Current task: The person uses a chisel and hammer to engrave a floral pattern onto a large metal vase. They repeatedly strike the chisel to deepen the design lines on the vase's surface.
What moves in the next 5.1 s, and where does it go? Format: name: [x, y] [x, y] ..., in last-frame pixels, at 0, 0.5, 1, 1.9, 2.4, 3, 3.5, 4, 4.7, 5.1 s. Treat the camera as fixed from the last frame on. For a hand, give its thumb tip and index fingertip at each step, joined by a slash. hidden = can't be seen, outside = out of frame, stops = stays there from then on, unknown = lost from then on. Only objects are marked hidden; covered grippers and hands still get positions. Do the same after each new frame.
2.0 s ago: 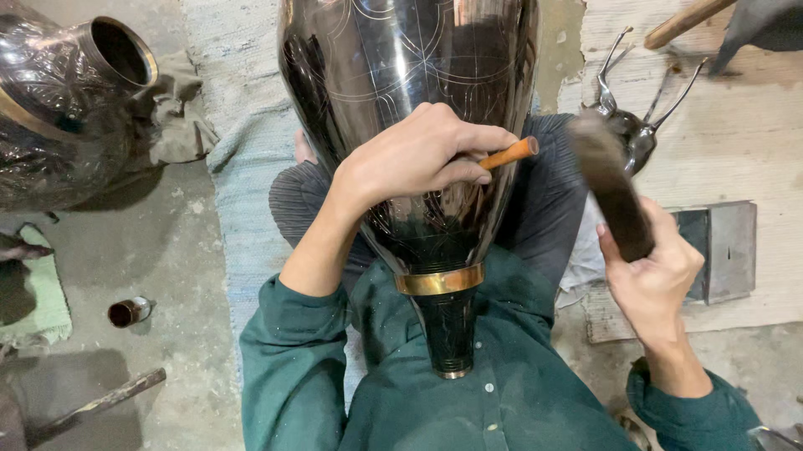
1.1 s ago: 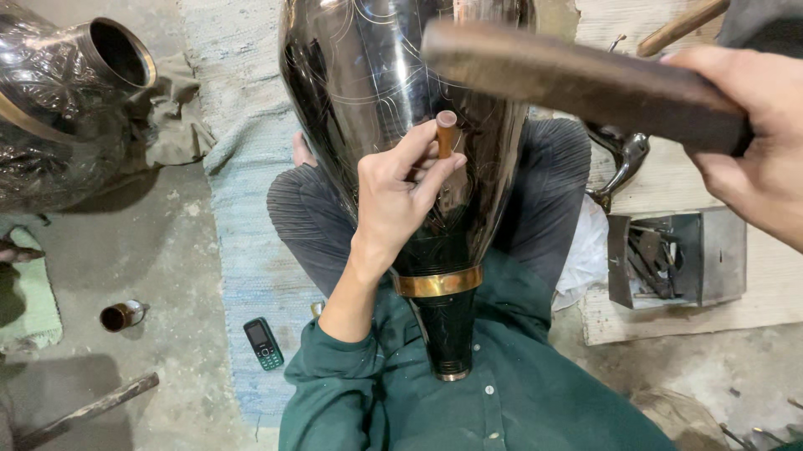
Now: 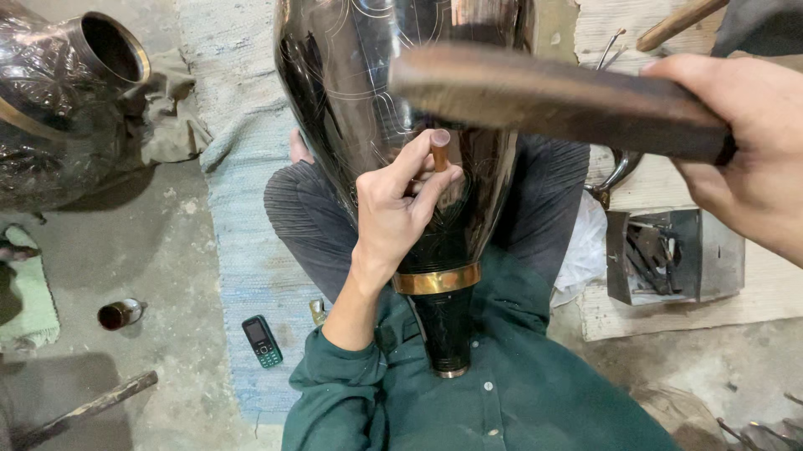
orange-handled chisel: [440, 154] [424, 168] [419, 179] [480, 155] [514, 188] [504, 169] [441, 151] [446, 149] [428, 171] [455, 160]
flat wooden mallet stick: [571, 104] [520, 123] [532, 131] [601, 161] [598, 229] [650, 212] [570, 174] [588, 100] [560, 134] [572, 117]
left hand: [452, 170]/[439, 135] [440, 176]/[420, 160] [437, 175]/[412, 167] [485, 178]/[488, 130] [491, 200]/[526, 183] [492, 188]/[522, 156] [460, 167]/[441, 125] [457, 167]/[444, 125] [447, 173]/[423, 149] [463, 181]/[454, 146]
right hand: [667, 142]/[639, 87] [641, 126]/[612, 88] [663, 132]/[614, 91] [668, 195]/[663, 155] [581, 254]/[608, 228] [607, 228]/[634, 228] [593, 207]/[604, 179] [663, 143]/[643, 85] [664, 163]/[633, 106] [653, 168]/[629, 113]

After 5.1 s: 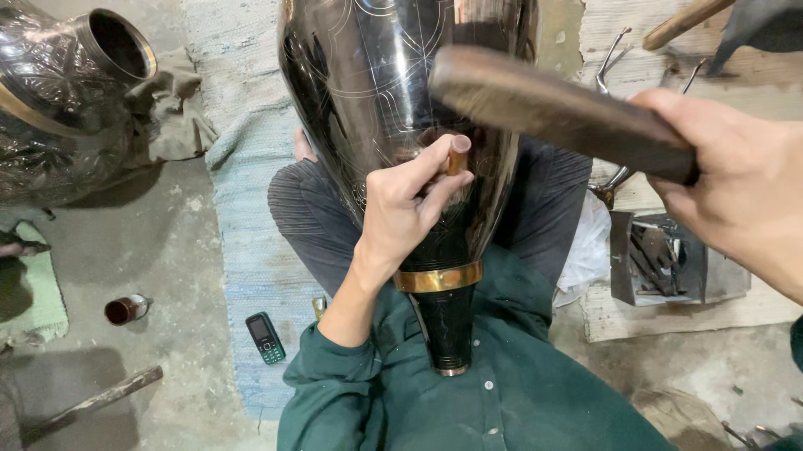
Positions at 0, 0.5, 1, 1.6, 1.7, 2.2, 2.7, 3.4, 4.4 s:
orange-handled chisel: [457, 159] [476, 164] [485, 169] [484, 171] [483, 174] [486, 180] [480, 183] [466, 155] [459, 158]
flat wooden mallet stick: [575, 116] [597, 150] [593, 175] [633, 138] [570, 168] [709, 113] [570, 157] [548, 168] [583, 114]
left hand: [464, 181]/[455, 145] [477, 182]/[489, 141] [488, 186]/[494, 149] [478, 193]/[495, 155] [485, 192]/[494, 155] [479, 204]/[498, 164] [475, 203]/[492, 167] [467, 181]/[475, 126] [462, 183]/[461, 142]
right hand: [656, 168]/[632, 112] [645, 196]/[644, 151] [651, 213]/[635, 163] [612, 194]/[642, 146] [628, 216]/[617, 161] [606, 187]/[638, 149] [580, 199]/[619, 149] [589, 213]/[589, 160] [620, 177]/[635, 106]

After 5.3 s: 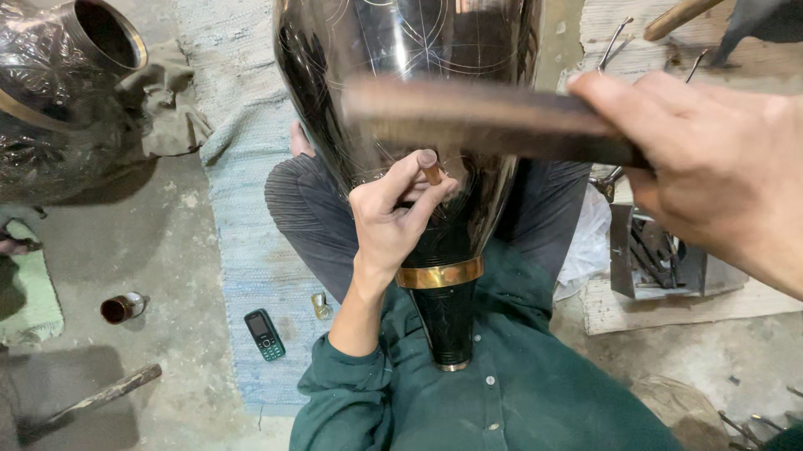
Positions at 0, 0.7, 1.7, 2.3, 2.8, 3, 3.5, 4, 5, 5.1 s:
orange-handled chisel: [433, 172] [440, 183] [294, 158] [290, 169] [280, 169] [278, 171] [392, 149] [401, 145] [484, 133] [491, 139]
flat wooden mallet stick: [508, 123] [531, 95] [544, 191] [505, 265] [505, 265] [505, 265] [583, 175] [559, 94] [601, 138] [651, 136]
left hand: [445, 183]/[430, 157] [451, 192]/[441, 170] [315, 156]/[296, 148] [299, 164]/[290, 155] [281, 163]/[281, 159] [296, 164]/[287, 167] [421, 148]/[377, 128] [429, 149]/[387, 123] [479, 164]/[493, 109] [486, 168]/[505, 114]
right hand: [634, 143]/[585, 85] [622, 124]/[595, 66] [524, 232]/[556, 194] outside [532, 34]/[537, 9] [521, 180]/[539, 161] [573, 222]/[583, 184] [610, 115]/[606, 81] [652, 166]/[670, 134] [630, 181]/[653, 156]

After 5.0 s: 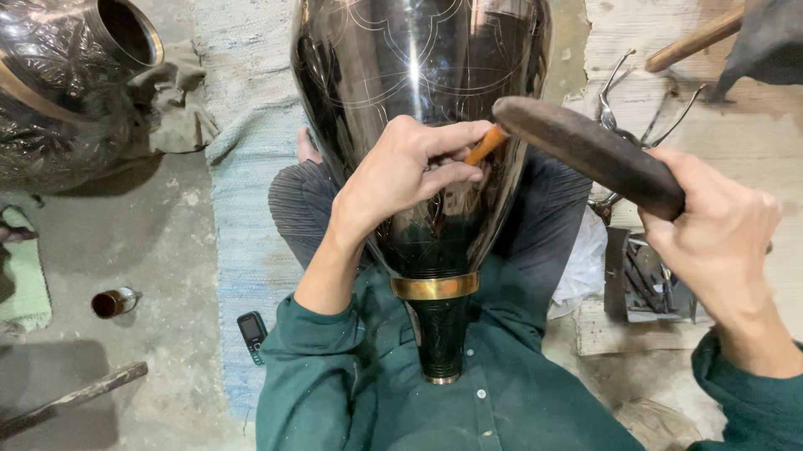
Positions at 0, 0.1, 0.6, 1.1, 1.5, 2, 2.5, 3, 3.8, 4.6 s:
orange-handled chisel: [484, 147] [490, 153] [493, 148] [493, 148] [433, 143] hidden hidden hidden [450, 138] [497, 150]
flat wooden mallet stick: [596, 159] [643, 160] [573, 188] [632, 153] [577, 69] [431, 139] [408, 121] [413, 126] [632, 111] [646, 128]
left hand: [477, 176]/[494, 124] [484, 180]/[506, 129] [482, 175]/[506, 130] [479, 174]/[503, 132] [446, 159]/[433, 120] [424, 167]/[405, 163] [413, 169]/[383, 154] [421, 162]/[406, 153] [463, 161]/[457, 108] [488, 177]/[511, 131]
right hand: [643, 189]/[661, 159] [622, 201]/[645, 179] [594, 222]/[607, 194] [628, 193]/[644, 165] [637, 136]/[640, 82] [626, 114]/[563, 72] [591, 105]/[563, 52] [573, 109]/[548, 63] [648, 155]/[676, 126] [632, 193]/[645, 152]

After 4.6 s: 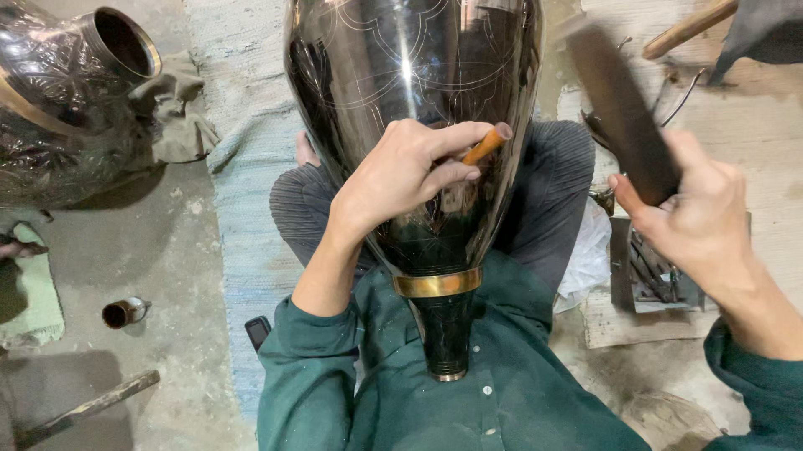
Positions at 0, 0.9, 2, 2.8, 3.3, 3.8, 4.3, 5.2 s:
orange-handled chisel: [483, 148] [444, 152] [433, 149] [503, 167] [507, 185] [447, 149] [465, 154] [494, 170]
flat wooden mallet stick: [626, 119] [528, 73] [606, 65] [634, 184] [583, 217] [589, 201] [606, 144] [589, 181]
left hand: [476, 175]/[496, 129] [451, 174]/[442, 137] [451, 164]/[430, 125] [486, 187]/[523, 147] [485, 193]/[530, 174] [459, 175]/[450, 117] [472, 179]/[469, 129] [485, 192]/[507, 139]
right hand: [624, 184]/[633, 142] [613, 129]/[607, 83] [632, 138]/[649, 85] [609, 211]/[632, 193] [586, 232]/[614, 219] [568, 243]/[601, 220] [620, 194]/[648, 155] [623, 213]/[646, 175]

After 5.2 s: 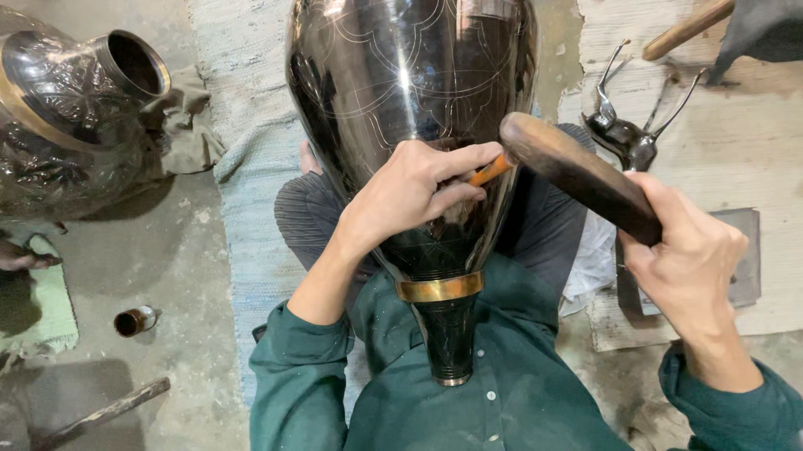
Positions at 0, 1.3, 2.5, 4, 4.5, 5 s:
orange-handled chisel: [489, 172] [512, 206] [467, 161] [445, 149] [490, 180] [502, 183]
flat wooden mallet stick: [587, 182] [573, 241] [592, 137] [591, 143] [641, 181] [594, 204]
left hand: [481, 194]/[501, 140] [484, 204]/[531, 196] [466, 187]/[467, 142] [457, 169]/[452, 125] [481, 199]/[514, 158] [482, 198]/[525, 165]
right hand: [622, 213]/[644, 174] [566, 255]/[600, 243] [622, 182]/[636, 122] [629, 194]/[628, 139] [601, 220]/[633, 193] [599, 230]/[636, 199]

